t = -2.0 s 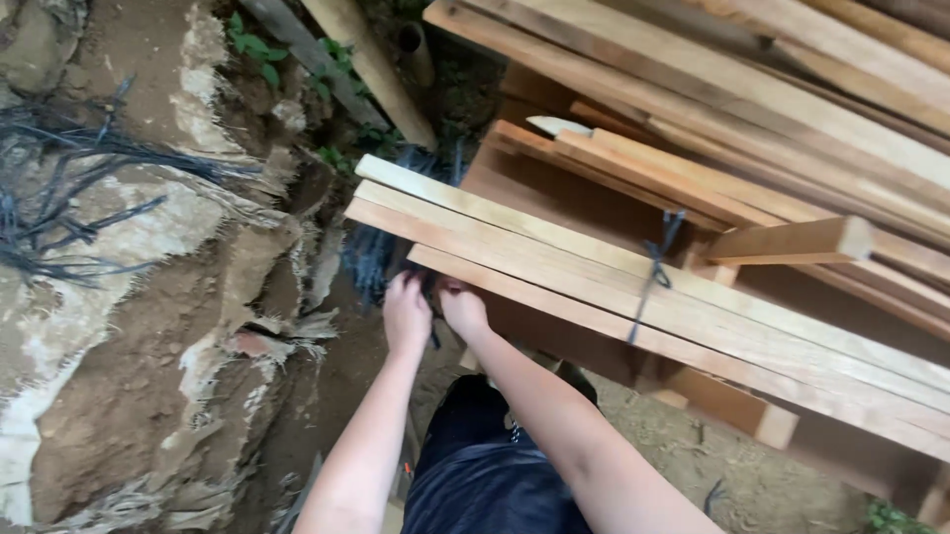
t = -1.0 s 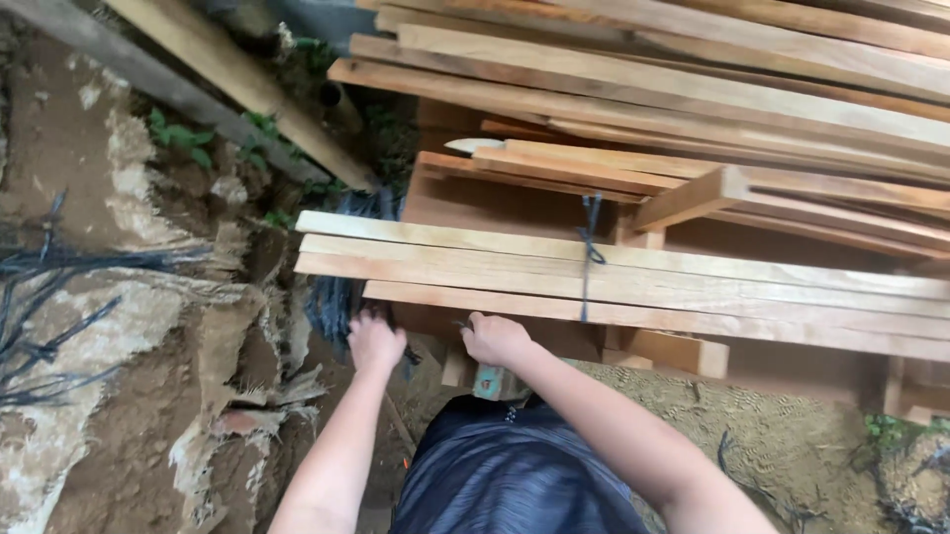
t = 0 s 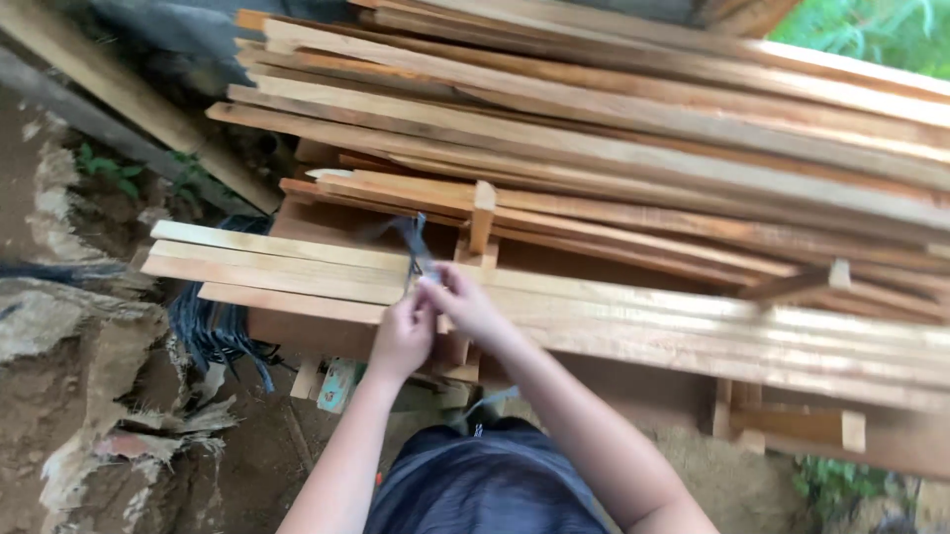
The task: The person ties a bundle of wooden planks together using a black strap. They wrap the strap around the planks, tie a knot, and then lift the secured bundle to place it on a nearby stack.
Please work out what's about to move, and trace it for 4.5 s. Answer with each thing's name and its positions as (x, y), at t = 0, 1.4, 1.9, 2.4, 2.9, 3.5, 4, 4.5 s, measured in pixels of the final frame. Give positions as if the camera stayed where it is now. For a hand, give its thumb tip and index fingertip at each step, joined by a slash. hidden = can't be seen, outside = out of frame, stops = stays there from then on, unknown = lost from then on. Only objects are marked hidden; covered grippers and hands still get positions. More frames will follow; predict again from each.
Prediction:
black strap: (430, 279) (720, 351) (720, 359) (725, 362) (710, 367) (701, 332) (696, 322) (701, 338)
bundle of pale wooden planks: (609, 323) (572, 326) (573, 325) (571, 322) (570, 328) (579, 334) (579, 327) (580, 335)
left hand: (436, 295)/(446, 305) (687, 303)/(661, 297) (695, 299)/(666, 305) (692, 305)/(666, 310) (682, 357)/(677, 307) (673, 388)/(687, 325) (670, 387)/(687, 326) (673, 387)/(679, 323)
right hand: (424, 282)/(428, 264) (707, 343)/(687, 365) (703, 346)/(688, 360) (715, 347)/(690, 361) (709, 364)/(693, 384) (702, 327)/(707, 308) (702, 324)/(705, 304) (706, 343)/(711, 320)

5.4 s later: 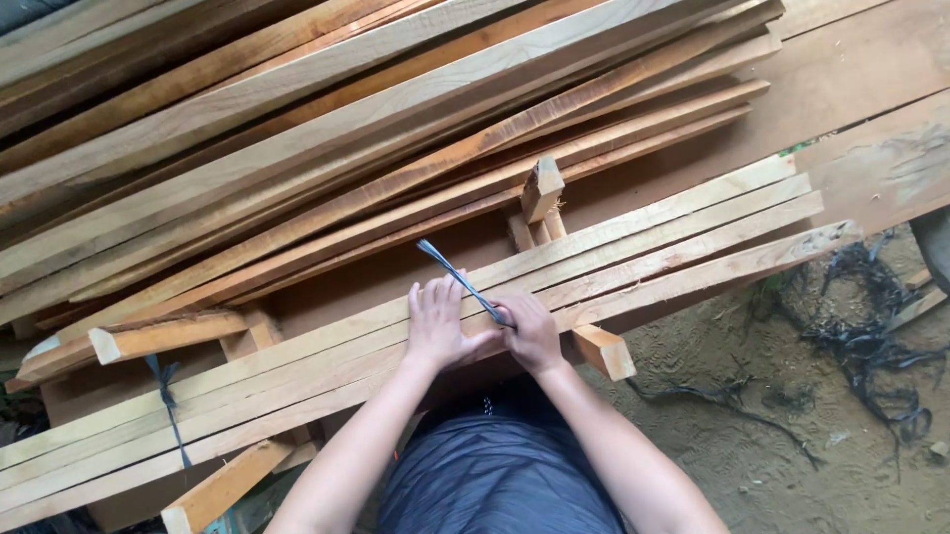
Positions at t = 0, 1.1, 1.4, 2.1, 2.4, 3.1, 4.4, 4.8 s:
black strap: (490, 310) (539, 297) (540, 293) (552, 319) (555, 341) (562, 399) (474, 270) (466, 253)
bundle of pale wooden planks: (386, 353) (392, 342) (397, 345) (363, 359) (367, 364) (367, 366) (363, 359) (365, 358)
left hand: (493, 334)/(465, 271) (520, 269)/(488, 284) (509, 271)/(487, 264) (500, 349)/(484, 268) (502, 347)/(489, 273) (505, 346)/(489, 275) (474, 263)/(472, 274) (454, 230)/(452, 243)
right hand: (499, 311)/(488, 299) (534, 288)/(529, 302) (534, 283)/(527, 303) (529, 336)/(525, 345) (551, 361)/(535, 352) (567, 415)/(563, 409) (508, 365)/(513, 365) (514, 366)/(517, 368)

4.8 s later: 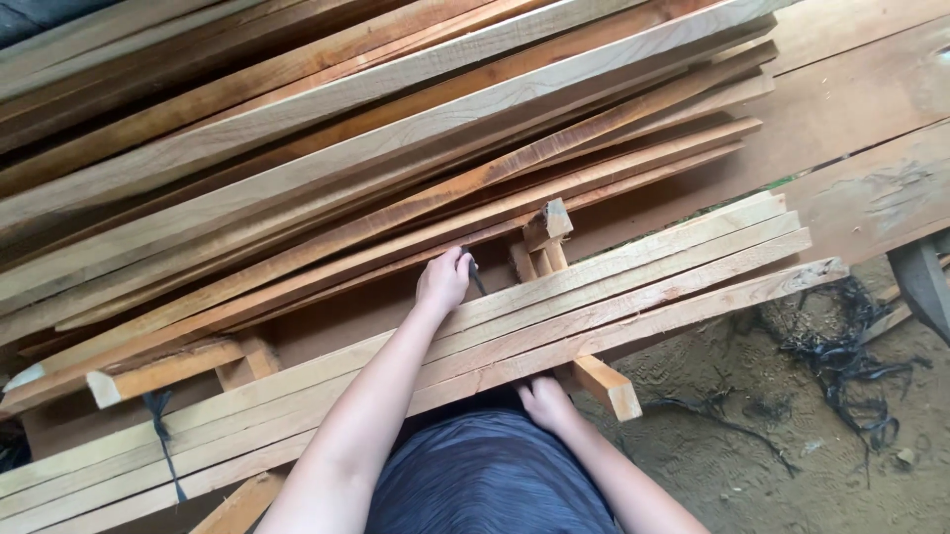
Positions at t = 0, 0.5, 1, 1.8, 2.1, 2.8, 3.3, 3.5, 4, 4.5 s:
black strap: (478, 279) (475, 293) (476, 298) (488, 287) (487, 308) (490, 306) (481, 290) (489, 282) stops
left hand: (470, 258)/(467, 270) (464, 266)/(474, 271) (469, 278)/(481, 284) (442, 272)/(451, 273) (473, 284)/(479, 286) (481, 276)/(487, 280) (471, 259)/(480, 265) (474, 278)/(488, 277) (473, 287)/(479, 288) (487, 296)/(489, 301)
right hand: (523, 390)/(525, 392) (510, 409)/(519, 419) (506, 398)/(501, 413) (499, 302)/(487, 290) (476, 294)/(471, 290) (480, 292)/(468, 286) (474, 293)/(466, 296) (482, 285)/(476, 289) (486, 293)/(475, 282) (485, 265)/(478, 253)

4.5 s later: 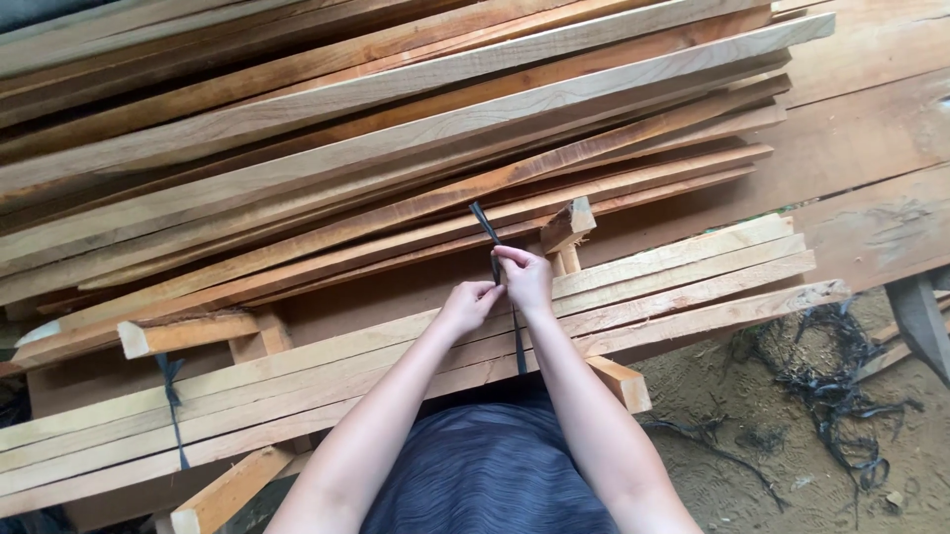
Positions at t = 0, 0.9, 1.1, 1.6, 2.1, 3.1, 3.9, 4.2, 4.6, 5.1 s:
black strap: (500, 276) (499, 285) (498, 282) (500, 283) (500, 285) (496, 292) (491, 283) (494, 294) (493, 291) (490, 301)
left hand: (500, 289)/(502, 295) (499, 288)/(497, 288) (498, 286)/(498, 285) (503, 272)/(503, 290) (502, 288)/(502, 288) (497, 282)/(494, 289) (480, 260)/(490, 274) (488, 260)/(496, 273) (492, 265)/(496, 289) (477, 260)/(486, 278)
right hand: (501, 259)/(495, 247) (505, 291)/(498, 283) (498, 297)/(491, 293) (504, 285)/(496, 291) (508, 287)/(519, 283) (504, 302)/(500, 296) (496, 299)/(491, 302) (494, 312)/(494, 317) (496, 311)/(492, 308) (492, 316)/(492, 321)

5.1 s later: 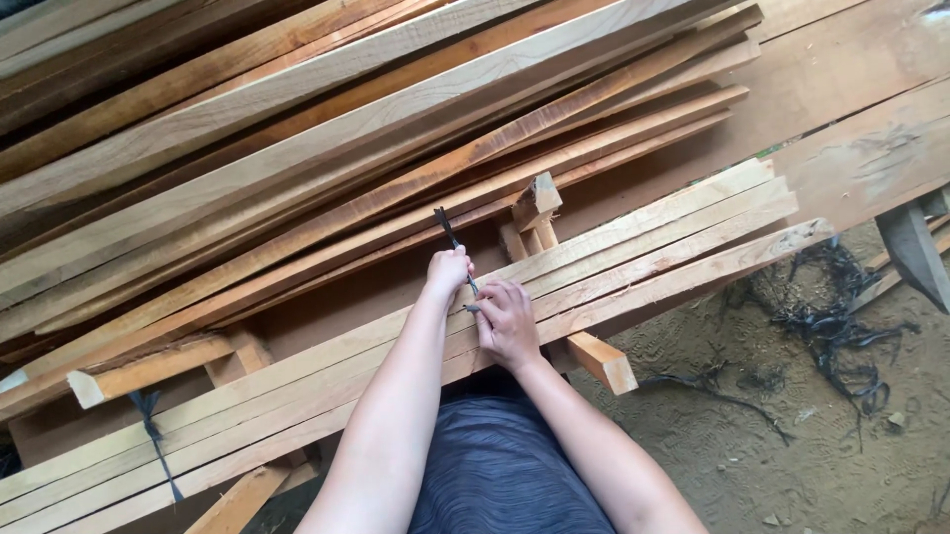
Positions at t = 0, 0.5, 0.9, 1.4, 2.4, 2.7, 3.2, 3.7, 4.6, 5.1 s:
left hand: (457, 245)/(469, 263) (466, 245)/(477, 265) (469, 323)/(457, 287) (478, 367)/(467, 303) (474, 254)/(481, 268) (465, 241)/(477, 257) (459, 237)/(472, 252) (476, 263)/(477, 272) (470, 264)/(467, 280) (472, 251)/(483, 261)

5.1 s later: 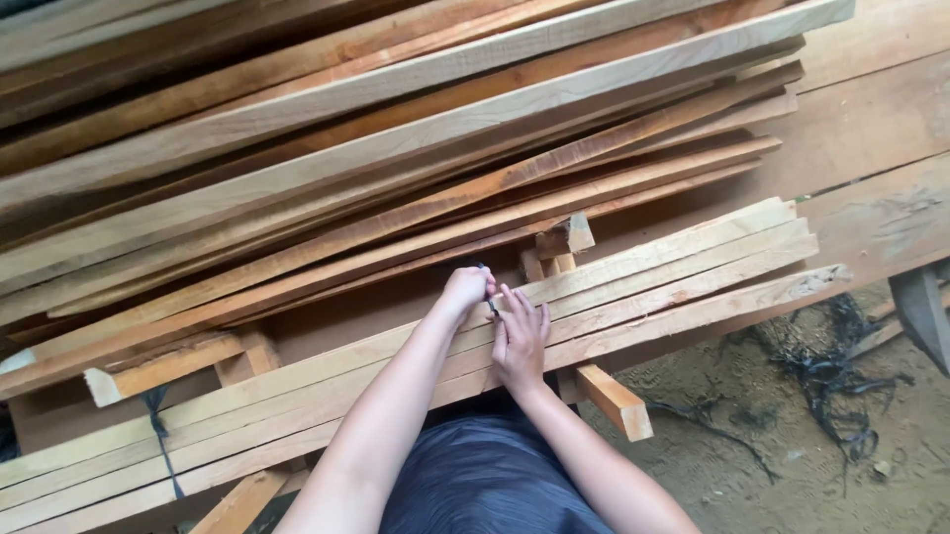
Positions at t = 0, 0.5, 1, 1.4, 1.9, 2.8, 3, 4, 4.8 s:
left hand: (487, 273)/(498, 283) (474, 262)/(485, 274) (473, 261)/(483, 272) (473, 261)/(484, 274) (460, 265)/(475, 280) (477, 295)/(487, 289) (475, 295)/(485, 290) (481, 269)/(481, 288) (489, 297)/(488, 291)
right hand: (495, 320)/(489, 321) (491, 324)/(489, 330) (492, 324)/(492, 339) (500, 314)/(493, 329) (484, 283)/(493, 289) (487, 292)/(482, 297) (486, 293)/(480, 297) (490, 293)/(484, 299) (490, 298)/(501, 289)

